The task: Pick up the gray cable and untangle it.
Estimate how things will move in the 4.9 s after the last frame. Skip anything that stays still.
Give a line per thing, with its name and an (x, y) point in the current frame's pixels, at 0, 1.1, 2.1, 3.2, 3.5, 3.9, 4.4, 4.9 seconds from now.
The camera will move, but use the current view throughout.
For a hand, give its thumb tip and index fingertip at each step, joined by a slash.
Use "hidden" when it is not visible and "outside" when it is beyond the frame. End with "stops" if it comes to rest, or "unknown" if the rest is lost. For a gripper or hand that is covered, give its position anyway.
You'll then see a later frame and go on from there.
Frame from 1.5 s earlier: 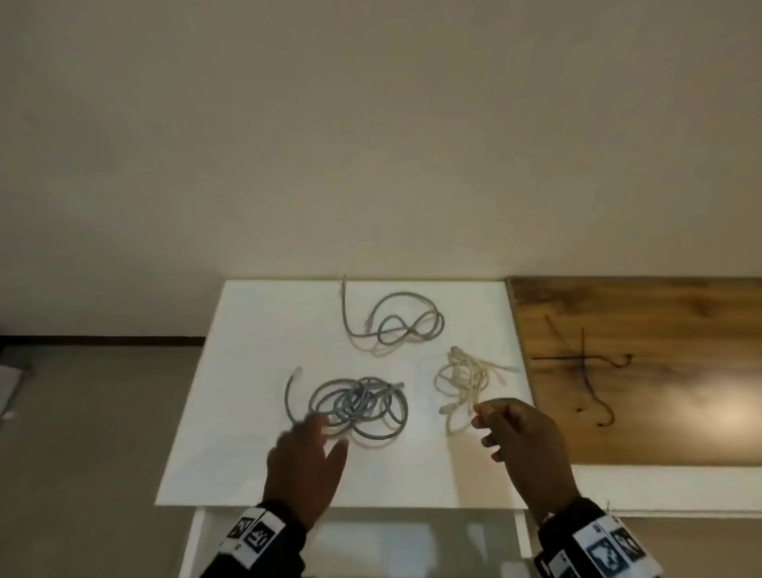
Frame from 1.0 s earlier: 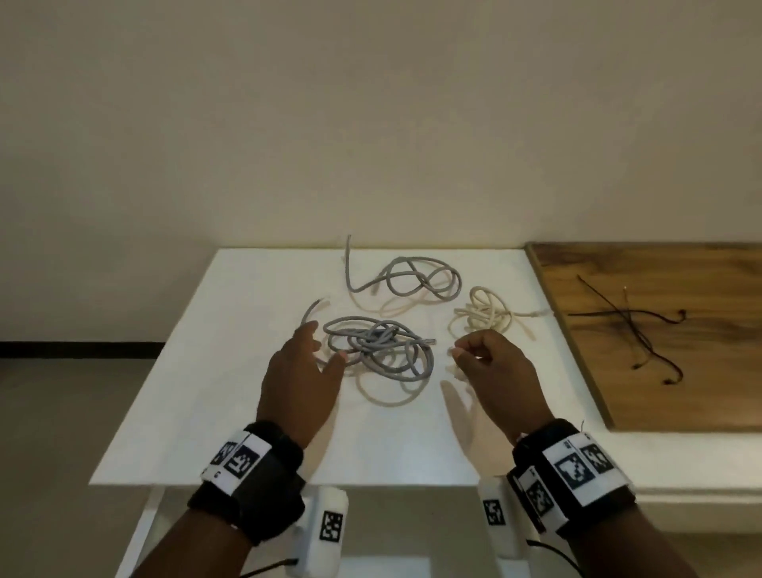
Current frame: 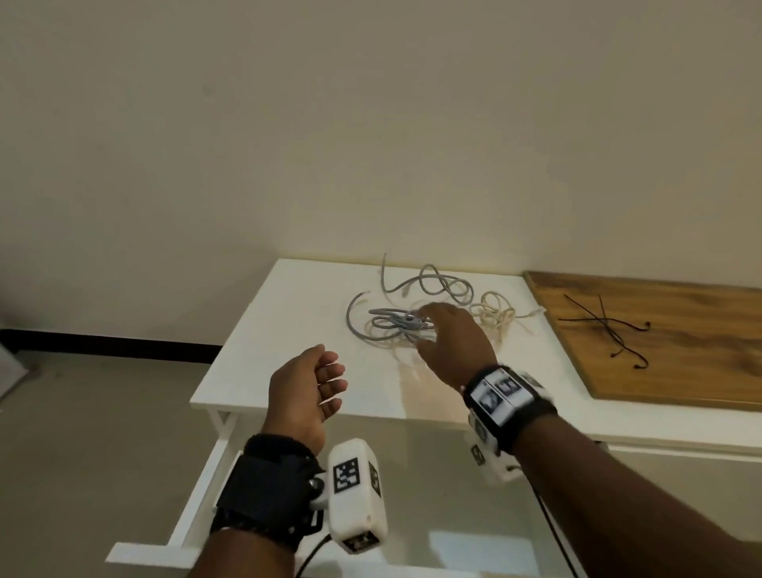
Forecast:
long thick gray network cable: (396, 324) (442, 411) (466, 371) (477, 420) (421, 372) (431, 367) (428, 364) (514, 308)
left hand: (322, 350)/(336, 360) (438, 379)/(435, 379) (429, 336)/(448, 313) (458, 369)/(438, 380) (390, 337)/(377, 355) (404, 347)/(375, 354) (367, 313)/(366, 349) (260, 297)/(287, 314)
right hand: (418, 343)/(418, 316) (465, 367)/(467, 345) (506, 356)/(481, 340) (493, 345)/(458, 372) (520, 328)/(510, 337) (495, 342)/(482, 365) (562, 305)/(526, 313) (684, 290)/(657, 272)

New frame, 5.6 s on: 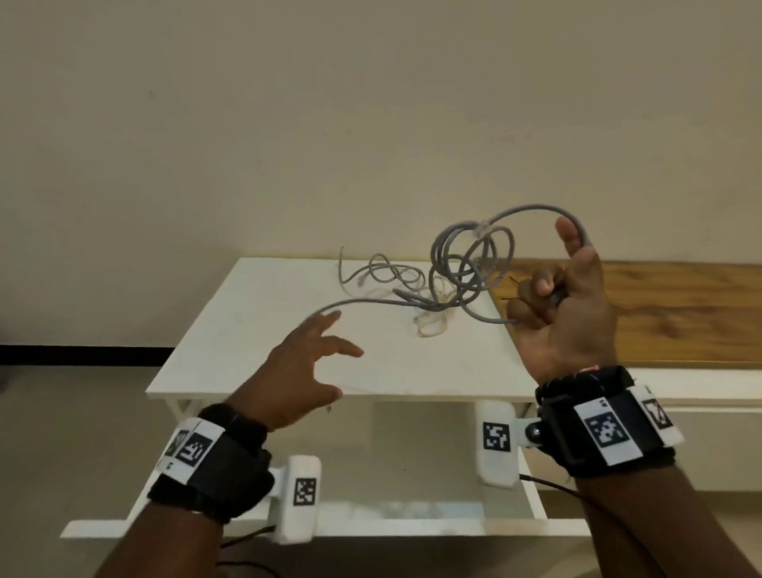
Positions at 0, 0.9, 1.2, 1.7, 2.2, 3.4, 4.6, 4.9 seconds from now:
long thick gray network cable: (462, 268) (314, 294) (297, 304) (331, 292) (358, 333) (435, 416) (352, 354) (360, 366)
left hand: (335, 396)/(362, 362) (248, 304)/(255, 312) (217, 285)/(227, 302) (279, 291)/(276, 295) (258, 276)/(268, 273) (435, 438)/(432, 394) (348, 326)/(358, 318) (364, 344)/(372, 332)
right hand: (587, 243)/(560, 220) (509, 272)/(506, 264) (539, 271)/(557, 258) (577, 268)/(593, 261) (578, 260)/(584, 252) (519, 230)/(522, 199) (429, 318)/(434, 315) (403, 325)/(403, 326)

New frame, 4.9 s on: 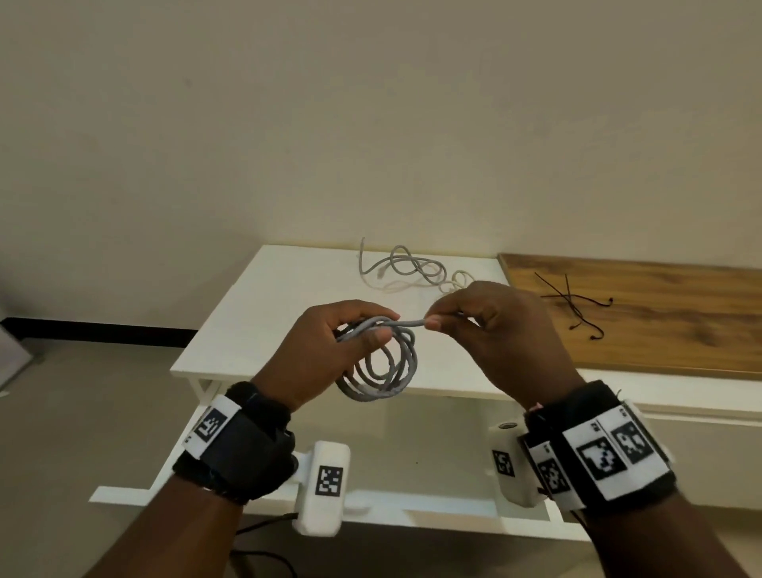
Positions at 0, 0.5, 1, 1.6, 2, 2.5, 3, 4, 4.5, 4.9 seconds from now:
long thick gray network cable: (381, 354) (394, 315) (395, 304) (370, 296) (382, 318) (383, 332) (365, 322) (350, 320) (358, 327) (356, 342)
left hand: (386, 332)/(394, 322) (357, 306)/(393, 291) (353, 280)/(394, 324) (322, 280)/(344, 303) (351, 285)/(360, 309) (365, 315)/(364, 326) (338, 309)/(340, 315) (322, 311)/(325, 315) (340, 317)/(348, 325) (331, 319)/(335, 320)
right hand: (427, 315)/(426, 316) (447, 306)/(440, 323) (420, 327)/(410, 348) (454, 301)/(446, 313) (394, 330)/(395, 310) (410, 334)/(414, 331) (411, 310)/(400, 339) (429, 295)/(428, 313) (474, 275)/(450, 290) (407, 345)/(403, 321)

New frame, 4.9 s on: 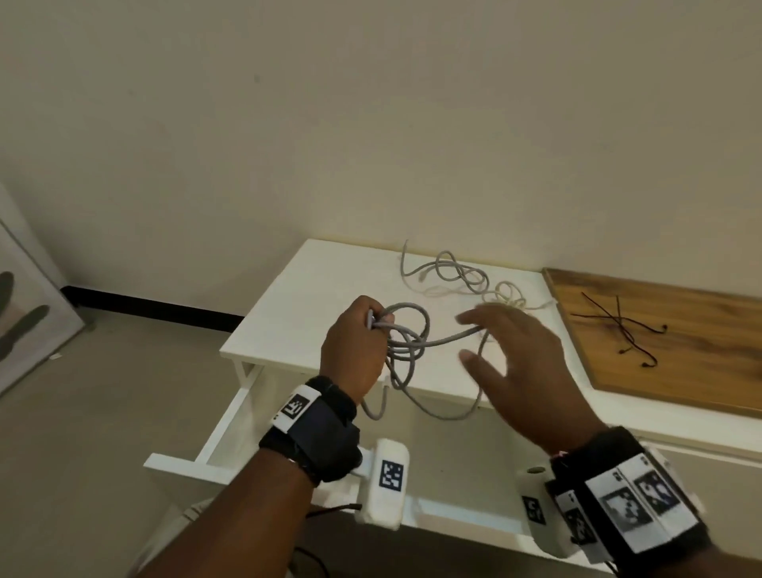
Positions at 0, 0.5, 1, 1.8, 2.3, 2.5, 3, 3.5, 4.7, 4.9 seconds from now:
long thick gray network cable: (406, 343) (425, 352) (408, 362) (305, 295) (344, 287) (376, 291) (425, 299) (434, 311) (448, 349) (439, 359)
left hand: (383, 318)/(387, 320) (406, 331)/(402, 325) (390, 340)/(390, 343) (291, 296)/(303, 300) (332, 276)/(343, 277) (361, 272)/(374, 278) (419, 295)/(410, 248) (436, 313)/(440, 307) (464, 346)/(440, 295) (435, 357)/(433, 350)
right hand: (463, 352)/(460, 328) (461, 344)/(459, 358) (525, 292)/(506, 304) (703, 330)/(712, 295) (478, 327)/(478, 277) (446, 344)/(433, 324) (476, 318)/(485, 313) (453, 353)/(463, 347) (482, 319)/(480, 319) (484, 317)/(479, 317)

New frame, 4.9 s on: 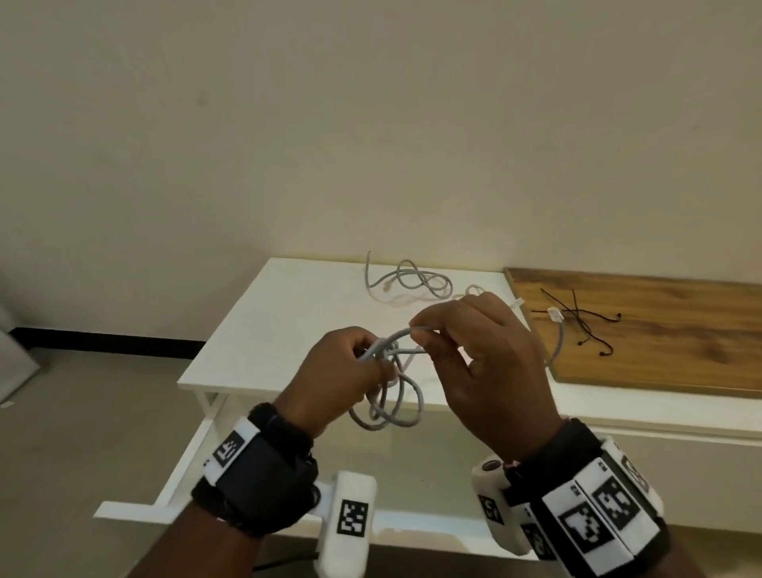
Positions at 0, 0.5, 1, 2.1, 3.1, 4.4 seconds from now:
long thick gray network cable: (392, 372) (350, 327) (368, 347) (353, 340) (330, 343) (387, 354)
left hand: (392, 369)/(389, 362) (344, 336)/(340, 322) (368, 351)/(368, 329) (370, 332)/(353, 318) (325, 318)/(319, 305) (384, 328)/(388, 304)
right hand: (427, 327)/(422, 327) (494, 283)/(481, 296) (413, 331)/(418, 348) (455, 304)/(445, 306) (601, 253)/(586, 246) (487, 159)/(461, 172)

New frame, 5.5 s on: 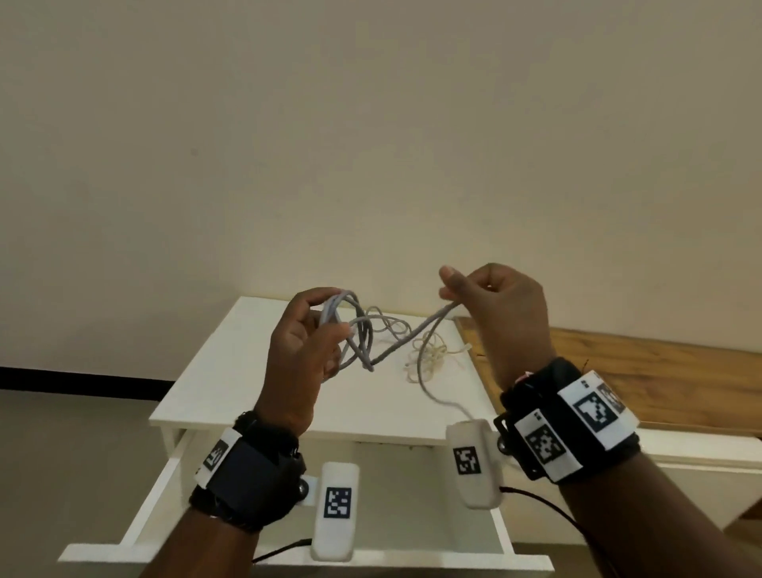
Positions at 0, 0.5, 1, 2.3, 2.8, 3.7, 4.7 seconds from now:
long thick gray network cable: (361, 337) (394, 353) (415, 406) (405, 412) (377, 402) (403, 409) (410, 401)
left hand: (342, 326)/(343, 297) (373, 331)/(379, 316) (408, 369)/(390, 373) (390, 362)/(395, 380) (330, 343)/(328, 368) (387, 382)/(399, 394) (396, 378)/(405, 384)
right hand: (443, 265)/(453, 295) (554, 284)/(566, 272) (496, 343)/(495, 329) (416, 408)/(414, 359) (436, 373)/(406, 389) (519, 348)/(489, 360) (400, 405)/(413, 395)

